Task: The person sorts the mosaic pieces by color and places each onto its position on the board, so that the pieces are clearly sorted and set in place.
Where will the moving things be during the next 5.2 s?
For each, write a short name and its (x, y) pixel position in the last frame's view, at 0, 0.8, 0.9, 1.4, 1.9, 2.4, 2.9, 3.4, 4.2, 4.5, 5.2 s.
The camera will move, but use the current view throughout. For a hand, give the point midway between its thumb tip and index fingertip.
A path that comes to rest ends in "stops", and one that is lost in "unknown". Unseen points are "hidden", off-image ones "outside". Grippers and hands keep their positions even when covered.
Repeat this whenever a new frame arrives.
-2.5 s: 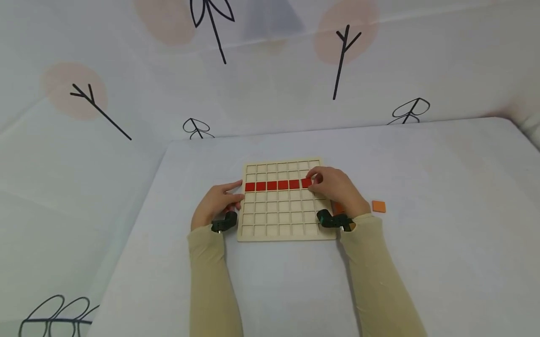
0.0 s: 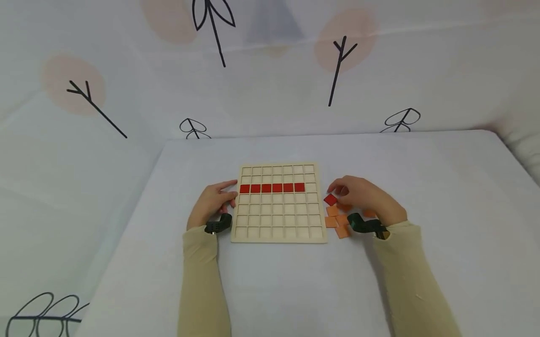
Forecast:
red square tile: (331, 199) (328, 198) (328, 198) (328, 197) (328, 198) (327, 197) (326, 190) (324, 183) (315, 185) stops
right hand: (341, 197) (338, 200) (338, 199) (339, 199) (338, 200) (337, 197) (336, 193) (332, 183) (325, 185) (324, 187) (321, 188)

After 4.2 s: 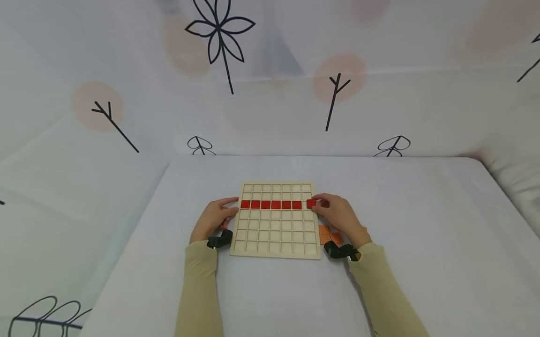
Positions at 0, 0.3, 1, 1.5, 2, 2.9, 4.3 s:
right hand: (321, 204) (320, 205) (317, 207) (317, 207) (317, 204) (332, 209) (365, 228)

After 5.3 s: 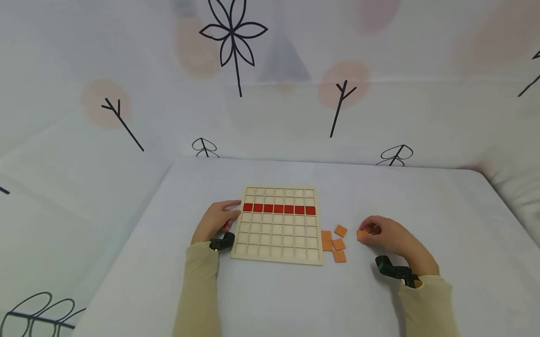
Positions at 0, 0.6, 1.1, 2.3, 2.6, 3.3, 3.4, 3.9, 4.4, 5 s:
orange square tile: (363, 235) (362, 231) (361, 220) (319, 221) (316, 220) (297, 221) (295, 220) (280, 217) (273, 215) (263, 215)
right hand: (369, 236) (367, 230) (369, 220) (327, 222) (323, 222) (305, 221) (302, 221) (288, 218) (280, 217) (270, 216)

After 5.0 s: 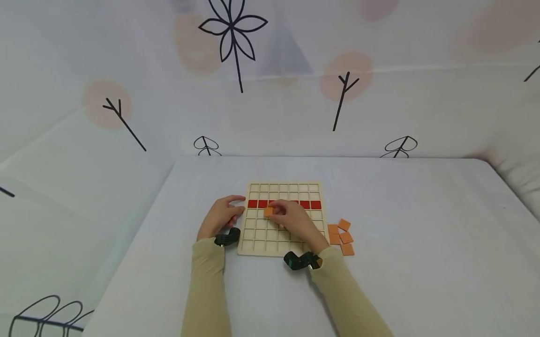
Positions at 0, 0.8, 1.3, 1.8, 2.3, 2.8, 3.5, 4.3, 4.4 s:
orange square tile: (269, 212) (257, 212) (254, 213) stops
right hand: (275, 212) (264, 211) (262, 213) (260, 214) (260, 213) (261, 213) (270, 210) (292, 212) (297, 212)

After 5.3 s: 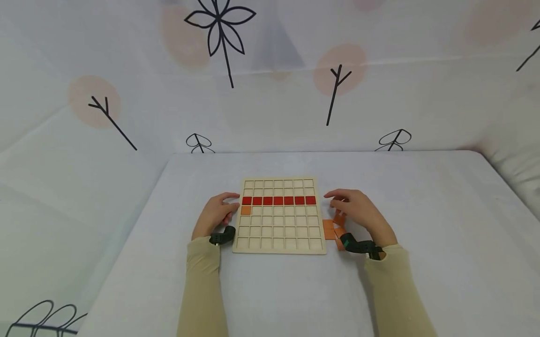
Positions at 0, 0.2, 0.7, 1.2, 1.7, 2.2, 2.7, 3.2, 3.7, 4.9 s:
orange square tile: (339, 220) (339, 220) (339, 220) (339, 221) (337, 218) (337, 216) (337, 213) (336, 211) (331, 206) (285, 210)
right hand: (335, 201) (341, 203) (347, 217) (348, 220) (347, 219) (345, 217) (344, 214) (342, 212) (334, 207) (289, 211)

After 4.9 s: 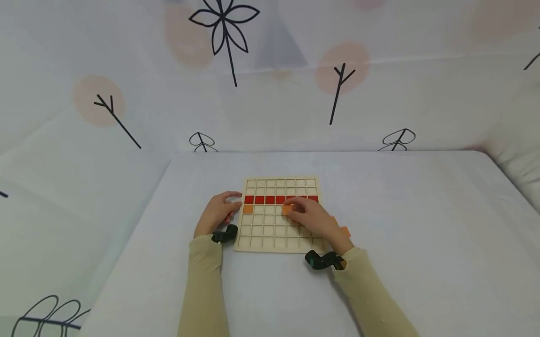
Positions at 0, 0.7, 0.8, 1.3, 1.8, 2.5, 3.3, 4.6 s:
orange square tile: (288, 210) (280, 206) (277, 206) (269, 205) (266, 206) (265, 207) (262, 207) (258, 209)
right hand: (292, 211) (285, 207) (283, 208) (276, 207) (273, 206) (272, 208) stops

